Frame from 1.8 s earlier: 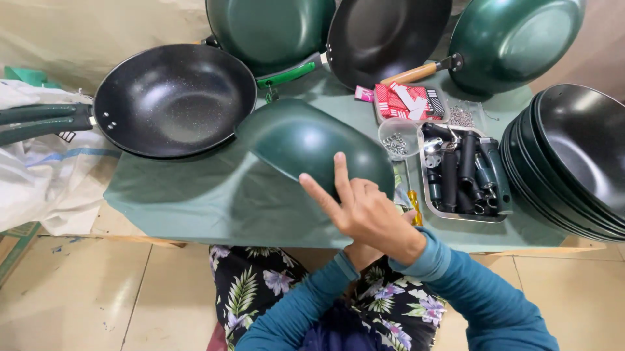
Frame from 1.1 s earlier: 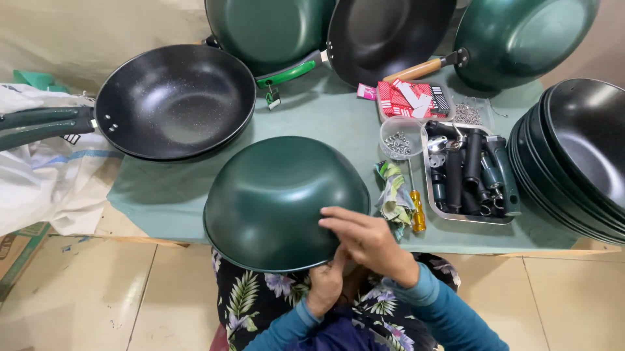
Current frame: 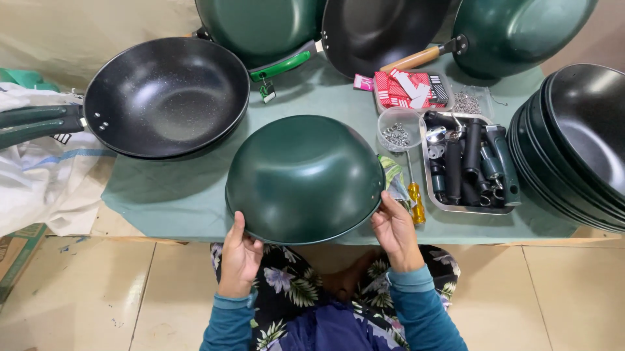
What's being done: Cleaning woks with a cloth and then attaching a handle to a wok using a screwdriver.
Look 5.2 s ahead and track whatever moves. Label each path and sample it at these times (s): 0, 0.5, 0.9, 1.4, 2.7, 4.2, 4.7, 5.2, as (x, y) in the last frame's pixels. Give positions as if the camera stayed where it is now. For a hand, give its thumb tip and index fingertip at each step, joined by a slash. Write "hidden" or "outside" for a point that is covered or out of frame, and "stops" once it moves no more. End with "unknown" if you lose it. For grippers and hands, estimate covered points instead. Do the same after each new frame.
dark green wok: (305, 178) (317, 162) (313, 150) (310, 144) (312, 151) stops
green patterned cloth: (394, 180) (394, 180) (394, 180) (391, 187) (320, 229) stops
dark wok handle with metal bracket: (504, 166) (504, 166) (504, 166) (504, 166) (504, 166) (504, 166) (502, 161) (431, 141)
left hand: (239, 214)/(253, 206) (313, 226)/(318, 220) (301, 203)/(306, 205) (291, 196)/(296, 199) (281, 202)/(283, 207) (472, 207)/(481, 189) (467, 202)/(471, 183) (404, 166)/(413, 154)
right hand: (384, 193)/(378, 191) (367, 208)/(365, 210) (348, 206)/(348, 207) (382, 212)/(384, 188) (324, 221)/(324, 216) (516, 200)/(519, 197) (510, 183)/(506, 179) (447, 182)/(454, 170)

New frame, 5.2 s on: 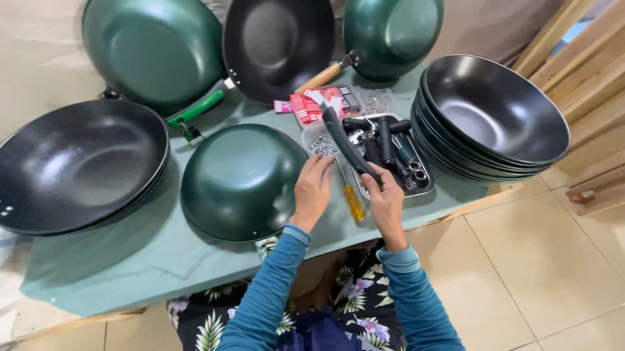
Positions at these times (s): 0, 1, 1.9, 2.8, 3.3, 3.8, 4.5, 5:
dark wok handle with metal bracket: (343, 142) (242, 173) stops
left hand: (328, 170)/(332, 157) (240, 170)/(239, 158) (231, 168)/(230, 156) (323, 169)/(322, 154) (321, 162)/(322, 158) (321, 163)/(320, 160) (321, 162)/(320, 161) (320, 158)/(304, 133)
right hand: (365, 174)/(368, 162) (256, 205)/(254, 189) (302, 190)/(297, 179) (323, 147)/(318, 148) (321, 142)/(320, 145) (318, 141)/(317, 144) (318, 145)/(319, 145) (316, 128)/(317, 120)

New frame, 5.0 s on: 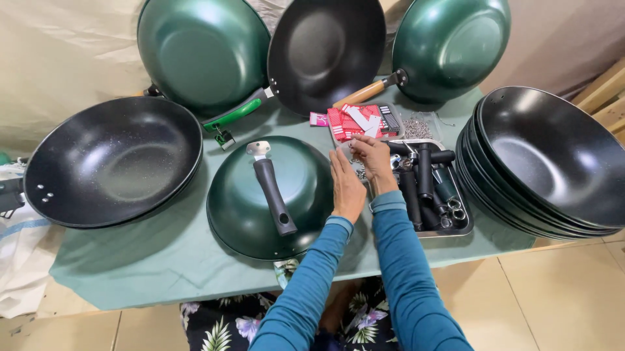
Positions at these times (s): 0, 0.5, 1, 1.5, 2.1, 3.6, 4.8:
dark wok handle with metal bracket: (270, 190) (270, 190) (277, 197) (295, 212) (310, 318) (314, 327) (315, 322)
left hand: (351, 176)/(339, 149) (366, 211)/(358, 184) (289, 286)/(300, 279) (277, 263)/(276, 259) (281, 258)/(284, 258) (296, 258)/(302, 257) (294, 254)/(303, 254)
right hand: (351, 142)/(352, 134) (351, 168)/(347, 165) (299, 208)/(301, 226) (296, 239)/(296, 242) outside/(312, 339) outside/(309, 341) (340, 350)/(321, 323)

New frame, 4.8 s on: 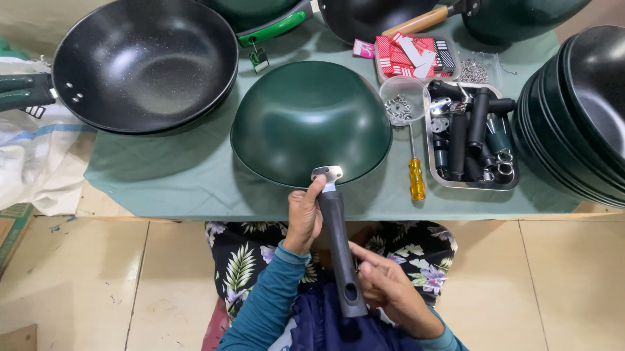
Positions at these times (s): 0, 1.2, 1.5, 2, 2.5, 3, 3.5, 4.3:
dark wok handle with metal bracket: (338, 242) (331, 235) (333, 236) (333, 238) (332, 235) (327, 230) stops
left hand: (322, 177)/(331, 180) (319, 171)/(322, 179) (321, 171)/(323, 176) (319, 172)/(321, 175) (319, 169)/(319, 168) (315, 164)/(311, 157) (314, 163)/(311, 157) (316, 166)/(317, 172)
right hand: (363, 266)/(343, 243) (368, 181)/(361, 178) (349, 182)/(348, 176) (332, 174)/(339, 167) (332, 166)/(331, 155) (336, 165)/(333, 153) (336, 164)/(332, 152) (340, 166)/(335, 154)

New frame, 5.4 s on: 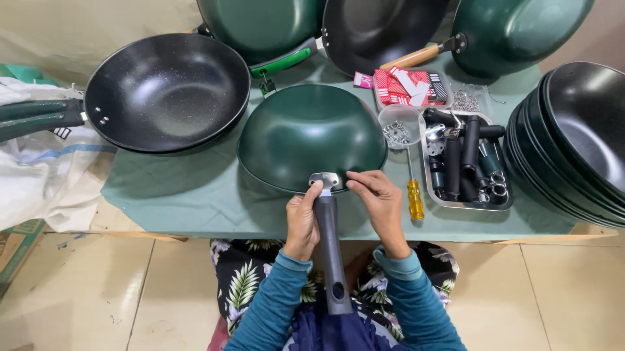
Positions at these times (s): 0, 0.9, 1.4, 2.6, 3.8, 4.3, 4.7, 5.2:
right hand: (346, 183)/(349, 173) (323, 177)/(317, 172) (321, 175)/(317, 173) (337, 179)/(325, 178) (328, 173)/(318, 174) (326, 175)/(322, 178) (320, 178)/(323, 172) (318, 179)/(324, 171)

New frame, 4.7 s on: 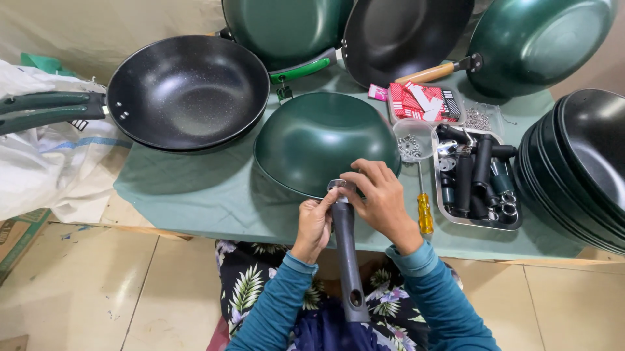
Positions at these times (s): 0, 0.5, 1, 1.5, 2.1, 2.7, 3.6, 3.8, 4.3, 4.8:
dark wok handle with metal bracket: (347, 251) (346, 250) (347, 250) (346, 249) (345, 249) (344, 250) (341, 250) (339, 250) (334, 250) (329, 252)
left hand: (337, 192)/(341, 192) (334, 193)/(340, 194) (334, 194)/(338, 195) (336, 191)/(340, 192) (335, 192)/(338, 191) (335, 191)/(339, 193) (334, 194)/(337, 197) (333, 195)/(336, 198) (328, 198)/(329, 200) (325, 199)/(326, 200)
right hand: (341, 183)/(343, 177) (338, 183)/(344, 176) (338, 184)/(345, 179) (341, 182)/(349, 180) (342, 182)/(342, 177) (345, 182)/(342, 182) (341, 183)/(343, 184) (338, 183)/(343, 185) (334, 189)/(339, 189) (335, 192)/(331, 192)

